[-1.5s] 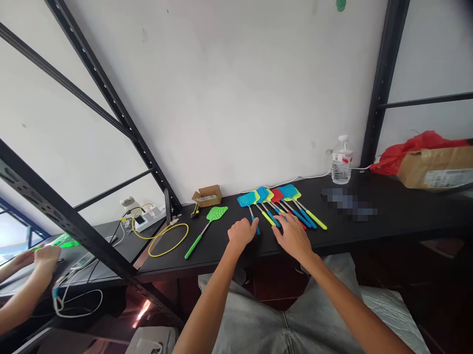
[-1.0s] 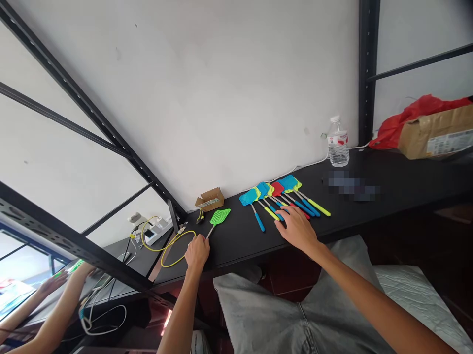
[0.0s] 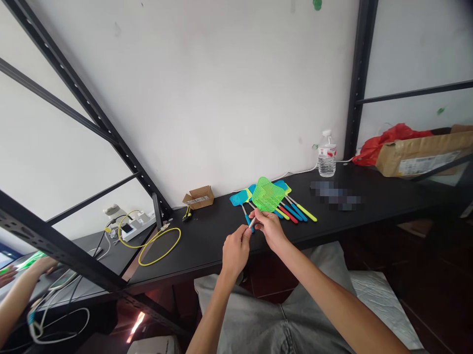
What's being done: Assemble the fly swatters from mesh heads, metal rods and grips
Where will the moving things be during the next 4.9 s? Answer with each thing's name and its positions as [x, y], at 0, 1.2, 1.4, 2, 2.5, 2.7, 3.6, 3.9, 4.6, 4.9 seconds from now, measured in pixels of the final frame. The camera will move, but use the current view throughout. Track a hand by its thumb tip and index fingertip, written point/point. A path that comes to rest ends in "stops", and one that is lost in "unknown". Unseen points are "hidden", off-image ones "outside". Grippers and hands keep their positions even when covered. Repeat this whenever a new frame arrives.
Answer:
green fly swatter: [256, 214] [257, 209] [268, 214] [262, 217] [250, 215] [248, 215] [257, 198] [257, 194] [254, 206] [268, 196]
left hand: [249, 229]/[251, 237] [253, 239]/[257, 248] [260, 243]/[264, 255] [260, 243]/[265, 254] [249, 237]/[256, 246] [248, 235]/[253, 245] [249, 227]/[253, 235] [247, 229]/[250, 240] [221, 243]/[218, 248] [201, 242]/[199, 246]
right hand: [255, 209]/[251, 216] [280, 182]/[263, 190] [279, 181]/[263, 186] [264, 189]/[263, 193] [247, 227]/[244, 231] [245, 220]/[243, 224] [248, 212]/[243, 219] [248, 205]/[248, 215] [258, 192]/[259, 201] [278, 183]/[277, 188]

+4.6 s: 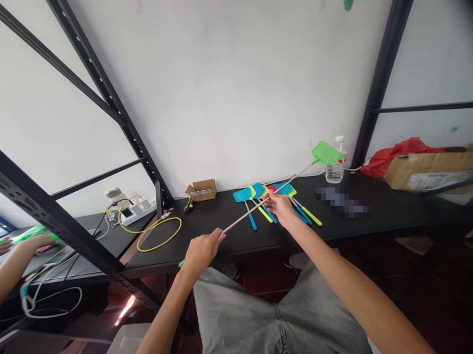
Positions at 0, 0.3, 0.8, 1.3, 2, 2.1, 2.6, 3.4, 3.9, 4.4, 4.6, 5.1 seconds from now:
green fly swatter: [262, 203] [278, 194] [289, 191] [296, 188] [291, 195] [291, 194] [272, 205] [255, 192] [260, 197] [260, 196] [255, 200] [240, 212]
left hand: [224, 236]/[219, 241] [203, 234]/[201, 237] [213, 229]/[212, 222] [213, 229]/[213, 233] [217, 233]/[215, 236] [217, 233]/[215, 236] [218, 234]/[216, 238] [213, 231]/[212, 240] stops
right hand: [267, 189]/[266, 198] [288, 182]/[285, 188] [288, 184]/[285, 189] [317, 172]/[315, 174] [303, 180]/[306, 184] [303, 181]/[306, 184] [253, 208]/[257, 210] [245, 194]/[243, 193] [279, 172]/[273, 178] [274, 177]/[268, 183] [262, 186]/[257, 192] [239, 208]/[232, 214]

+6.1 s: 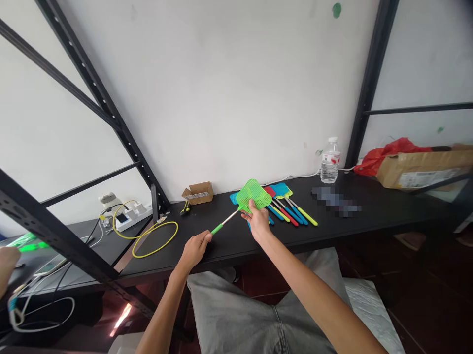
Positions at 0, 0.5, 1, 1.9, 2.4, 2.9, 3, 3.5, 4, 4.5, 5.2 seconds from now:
green fly swatter: [236, 211] [243, 203] [243, 205] [235, 210] [222, 216] [220, 220] [220, 220] [220, 220] [220, 220] [203, 222] [195, 226]
yellow mesh head: [289, 194] [289, 194] [286, 194] [265, 199] [262, 200] [261, 200] [261, 200] [255, 199] [255, 198] [251, 198] [273, 176]
yellow grip: [309, 217] [309, 217] [311, 220] hidden hidden [268, 232] [269, 234] [261, 228] [260, 228] [262, 227] [258, 221]
metal rod: [294, 204] [294, 204] hidden hidden hidden [261, 213] [261, 213] [254, 211] [255, 212] [255, 212] [266, 199]
blue mesh head: [282, 189] [282, 189] [282, 189] [260, 196] [257, 196] [257, 196] [256, 196] [251, 196] [251, 197] [238, 200] [231, 203]
blue grip: [301, 216] [301, 216] hidden hidden hidden [264, 231] [263, 233] [257, 229] [256, 232] [236, 235] [228, 238]
metal rod: hidden hidden hidden hidden hidden hidden hidden hidden hidden [234, 215] [224, 220]
blue mesh head: [276, 190] [276, 190] [276, 190] [256, 198] [254, 198] [253, 199] [252, 198] [248, 198] [247, 198] [233, 201] [227, 203]
blue grip: [296, 217] [296, 217] hidden hidden hidden hidden [259, 232] hidden hidden hidden hidden
red fly swatter: [279, 206] [279, 206] [279, 206] [257, 209] [251, 212] [249, 217] [249, 216] [247, 213] [247, 213] [229, 215] [217, 223]
bunch of blue and yellow fly swatters: [269, 209] [269, 209] [269, 209] [249, 204] [238, 209] [235, 214] [235, 213] [232, 211] [233, 213] [218, 217] [207, 223]
left hand: [211, 234]/[206, 245] [231, 227]/[231, 232] [245, 218]/[243, 215] [249, 223]/[248, 211] [248, 230]/[246, 218] [264, 240]/[259, 221] [262, 239]/[257, 218] [258, 236]/[255, 216] [265, 234]/[259, 215] [244, 239]/[241, 223] [249, 227]/[246, 224]
right hand: [248, 198]/[249, 205] [244, 195]/[243, 198] [284, 195]/[287, 190] [251, 218]/[257, 208] [245, 216]/[247, 209] [261, 240]/[256, 218] [262, 245]/[256, 218] [256, 238]/[250, 220] [261, 221]/[263, 224] [259, 219]/[261, 219] [262, 204]/[261, 207]

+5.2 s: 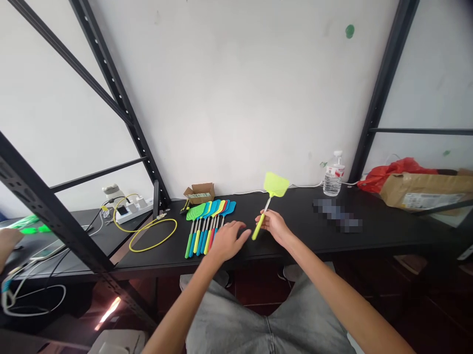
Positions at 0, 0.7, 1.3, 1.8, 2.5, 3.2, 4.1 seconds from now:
yellow mesh head: [276, 184] [285, 179] [274, 195] [258, 199] [255, 201] [291, 213] [308, 212]
metal rod: [267, 206] [297, 208] [295, 231] [286, 236] [272, 225] [270, 222] [270, 222]
blue mesh head: [231, 206] [231, 206] [231, 206] [231, 206] [231, 206] [232, 207] [254, 185]
blue grip: [226, 241] [219, 242] [219, 242] [219, 242] [219, 242] [219, 242] [256, 225]
metal rod: [222, 221] [222, 221] [222, 221] [222, 221] [222, 221] [224, 223] [255, 206]
left hand: [249, 232]/[246, 228] [271, 229]/[271, 238] [252, 224]/[249, 222] [262, 204]/[264, 215] [258, 202]/[260, 215] [220, 229]/[213, 235] [257, 230]/[253, 235]
right hand: [263, 210]/[262, 213] [289, 195]/[288, 193] [275, 211]/[276, 215] [265, 213]/[266, 220] [269, 205]/[266, 208] [300, 214]/[303, 211] [253, 208]/[251, 212]

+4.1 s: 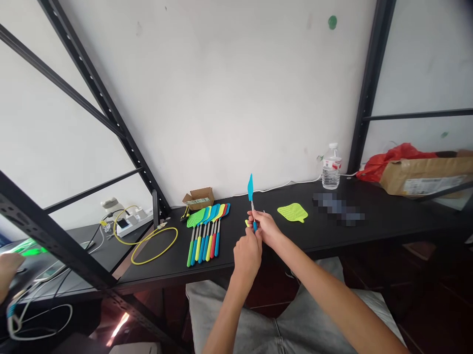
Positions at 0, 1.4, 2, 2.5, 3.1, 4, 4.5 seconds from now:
blue mesh head: [251, 187] hidden [280, 197] [298, 210] stops
blue grip: [255, 227] [237, 238] stops
metal rod: [253, 207] [284, 241] [273, 238] [271, 231] [268, 222] hidden hidden
blue mesh head: [226, 209] [226, 209] [226, 209] [226, 209] [229, 209] [255, 183] [279, 180]
blue grip: [217, 245] [217, 245] [217, 245] [217, 245] [220, 245] [250, 221] [269, 216]
metal rod: [220, 225] [220, 225] [220, 225] [220, 225] [222, 226] [252, 204] [274, 199]
right hand: [252, 210]/[249, 214] [267, 215]/[267, 225] [269, 218]/[270, 219] unknown

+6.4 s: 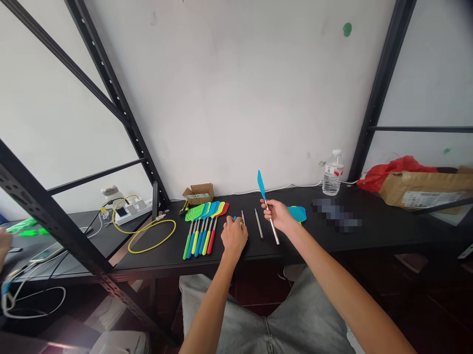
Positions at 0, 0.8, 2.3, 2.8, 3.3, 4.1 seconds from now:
blue mesh head: [261, 184] [259, 189] [282, 215] stops
metal rod: [273, 226] [282, 229] [297, 237] [267, 224] hidden hidden
red fly swatter: [216, 223] [216, 223] [216, 223] [216, 223] [220, 218] [245, 203]
left hand: [242, 224]/[242, 222] [241, 225]/[242, 223] [254, 207]/[251, 209] [210, 235]/[203, 240] [219, 234]/[215, 242] [244, 222]/[247, 240]
right hand: [265, 201]/[262, 202] [264, 199]/[266, 204] [282, 208]/[280, 203] [261, 215]/[258, 205] [251, 209]/[247, 210] [243, 202]/[244, 203]

